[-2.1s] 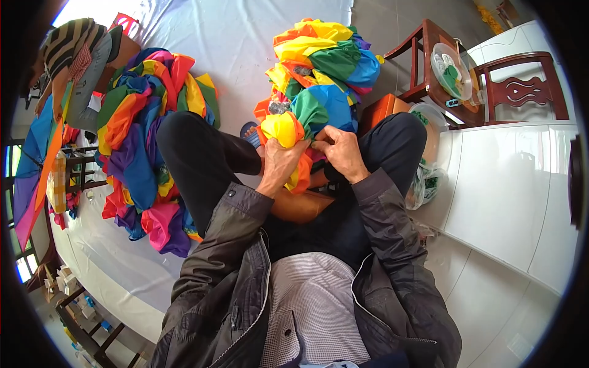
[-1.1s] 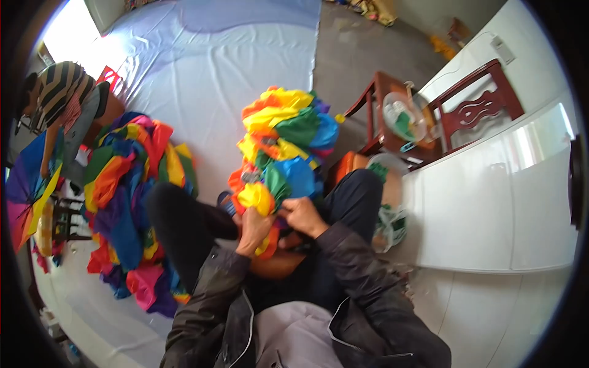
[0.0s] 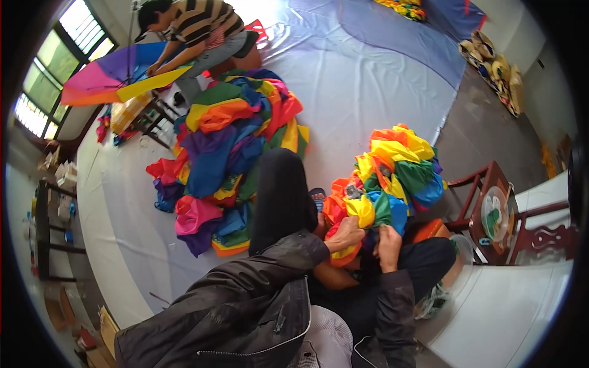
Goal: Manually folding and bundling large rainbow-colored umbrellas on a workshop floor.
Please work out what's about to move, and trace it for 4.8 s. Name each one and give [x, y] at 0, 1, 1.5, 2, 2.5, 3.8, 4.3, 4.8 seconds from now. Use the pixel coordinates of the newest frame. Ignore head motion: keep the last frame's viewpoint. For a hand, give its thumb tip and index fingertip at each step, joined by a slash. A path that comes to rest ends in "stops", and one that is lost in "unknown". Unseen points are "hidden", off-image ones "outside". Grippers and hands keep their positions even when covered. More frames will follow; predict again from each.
rainbow folding umbrella: [365, 216] [363, 215] [363, 214] [362, 213] [364, 215] [369, 219] [378, 223] [376, 224]
left hand: [359, 229]/[356, 226] [364, 227]/[361, 225] [364, 228]/[360, 224] [369, 228]/[362, 228] [371, 229]/[365, 228] [355, 244]/[366, 236] [370, 240]/[379, 233] [366, 239]/[375, 231]
right hand: [380, 227]/[379, 237] [373, 229]/[374, 242] [373, 237]/[372, 231] [377, 226]/[380, 235] [377, 229]/[381, 234] [370, 226]/[369, 226] [383, 238]/[385, 231] [380, 239]/[382, 234]

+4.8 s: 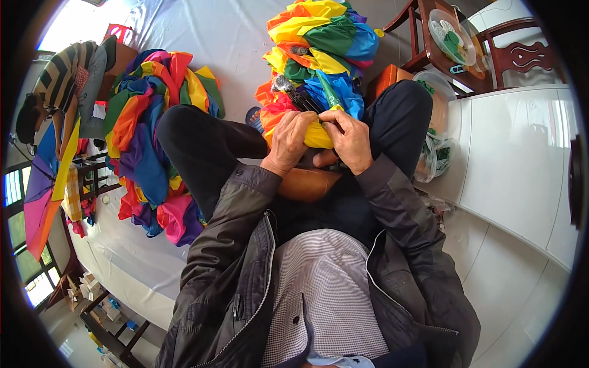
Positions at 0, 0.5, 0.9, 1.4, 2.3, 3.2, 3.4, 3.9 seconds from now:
left hand: [312, 131]/[314, 117] [311, 131]/[315, 114] [298, 125]/[305, 110] [287, 127]/[291, 107] [293, 121]/[293, 106] [296, 128]/[302, 114] [296, 126]/[302, 116] [296, 132]/[298, 125]
right hand: [326, 122]/[324, 116] [322, 122]/[320, 116] [349, 113]/[346, 105] [446, 145]/[446, 139] [408, 160]/[411, 161] [411, 139]/[412, 134] [423, 135]/[423, 133] [467, 55]/[467, 54]

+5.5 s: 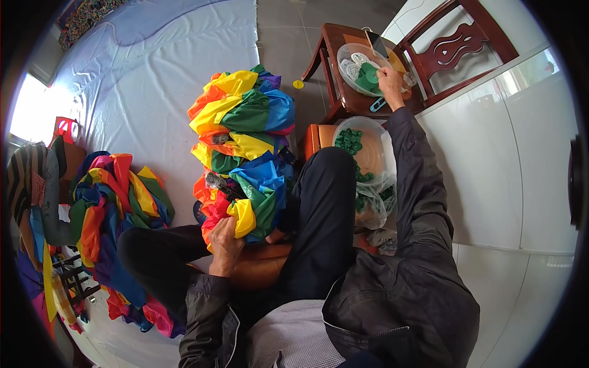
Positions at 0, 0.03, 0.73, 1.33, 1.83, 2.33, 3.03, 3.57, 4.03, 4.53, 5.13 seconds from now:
rainbow folding umbrella: [244, 200] [244, 201] [232, 216] [233, 214] [237, 213] [236, 213] [235, 214] [235, 214] [236, 215] [247, 214] [235, 211]
round green fabric patch: hidden hidden [222, 206] [246, 207] [244, 213] [245, 215] [248, 219] [251, 220] hidden hidden hidden
left hand: [237, 231]/[236, 223] [236, 232]/[236, 223] [246, 230]/[247, 217] [247, 228]/[244, 221] [250, 227]/[245, 220] [249, 226]/[243, 214] [249, 230]/[242, 220] [251, 230]/[245, 220] [252, 233]/[251, 220] [268, 247]/[267, 243] [247, 252]/[248, 246]
right hand: [376, 70]/[377, 70] [376, 70]/[377, 70] [223, 197]/[223, 195] [249, 205]/[248, 200] [250, 209]/[251, 205] [251, 213]/[249, 210] [254, 220]/[251, 215] [254, 219]/[255, 215] [235, 181]/[234, 179] [231, 196]/[235, 182] [234, 170]/[238, 156]

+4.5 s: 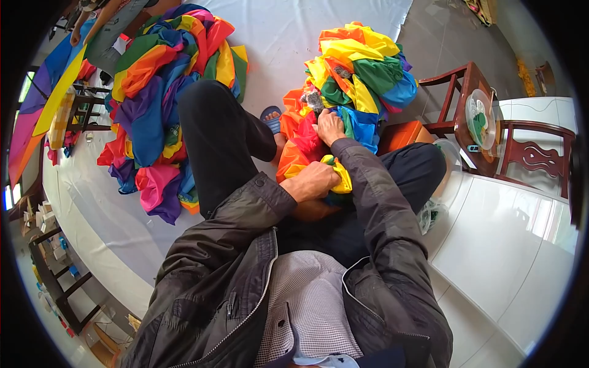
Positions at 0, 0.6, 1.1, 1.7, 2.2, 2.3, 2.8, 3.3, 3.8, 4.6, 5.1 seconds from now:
rainbow folding umbrella: [322, 147] [336, 136] [330, 160] [321, 186] [307, 197] [304, 198] [303, 198] [299, 199] [302, 199] [299, 197] [296, 184]
left hand: [326, 187]/[328, 183] [323, 178]/[328, 172] [316, 208]/[324, 198] [305, 232]/[311, 222] [294, 230]/[306, 222] [293, 230]/[305, 221] [291, 228]/[301, 220] [288, 228]/[300, 222] [298, 231]/[317, 225] [294, 236]/[310, 227] [291, 224]/[299, 203]
right hand: [313, 123]/[326, 114] [358, 104]/[365, 97] [373, 117]/[365, 117] [368, 128]/[356, 124] [357, 132]/[344, 136] [354, 133]/[342, 138] [350, 135]/[340, 142] [336, 138]/[336, 147] [318, 143]/[328, 149] [312, 142]/[321, 149] [315, 138]/[321, 144]

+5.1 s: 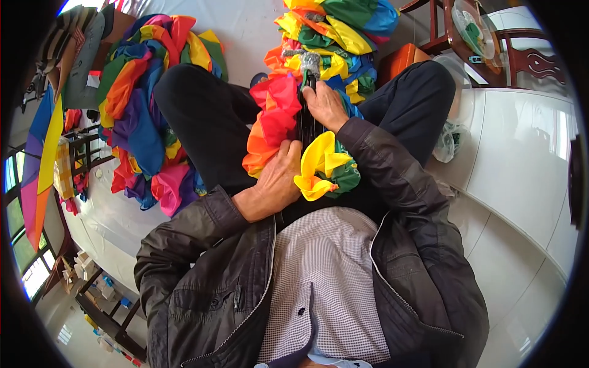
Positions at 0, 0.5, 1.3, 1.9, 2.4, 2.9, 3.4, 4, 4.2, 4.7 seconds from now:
rainbow folding umbrella: [300, 138] [307, 126] [320, 121] [321, 75] [308, 98] [320, 105] [320, 111] [320, 116] [321, 117] [323, 120]
small green plastic cap: hidden hidden hidden hidden hidden hidden [363, 110] [365, 115] [366, 116] [373, 125]
left hand: [307, 180]/[309, 156] [315, 176]/[331, 146] [336, 181]/[337, 163] [326, 72]/[326, 65] [332, 87]/[332, 84] [353, 106]/[344, 91] [358, 131]/[345, 105] [360, 137]/[349, 113] [359, 140]/[351, 120] [361, 143]/[352, 126]
right hand: [305, 88]/[314, 92] [300, 84]/[309, 88] [297, 92]/[298, 91] [399, 48]/[390, 39] [342, 91]/[332, 71] [369, 111]/[358, 91] [376, 118]/[374, 102] [364, 127]/[386, 115] [361, 130]/[386, 116] [370, 116]/[394, 114]

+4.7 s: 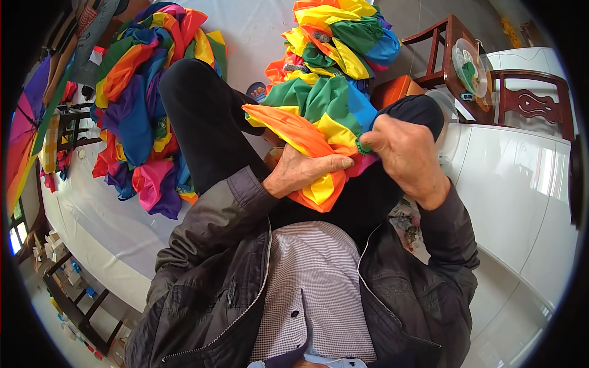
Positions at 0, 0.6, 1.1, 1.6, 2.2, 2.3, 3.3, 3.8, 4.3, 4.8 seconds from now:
left hand: [350, 161]/[343, 145] [346, 164]/[343, 142] [346, 162]/[342, 144] [345, 164]/[340, 146] [344, 166]/[339, 150] [341, 163]/[337, 147] [342, 171]/[340, 155] [342, 170]/[341, 158] [346, 173]/[342, 161] [339, 169]/[335, 155]
right hand: [363, 137]/[384, 139] [363, 151]/[370, 142] [352, 152]/[373, 143] [366, 153]/[374, 145] [352, 153]/[373, 154] [357, 153]/[378, 151] [372, 159]/[375, 154] [362, 157]/[377, 151] [359, 165]/[374, 160] [360, 160]/[376, 154]

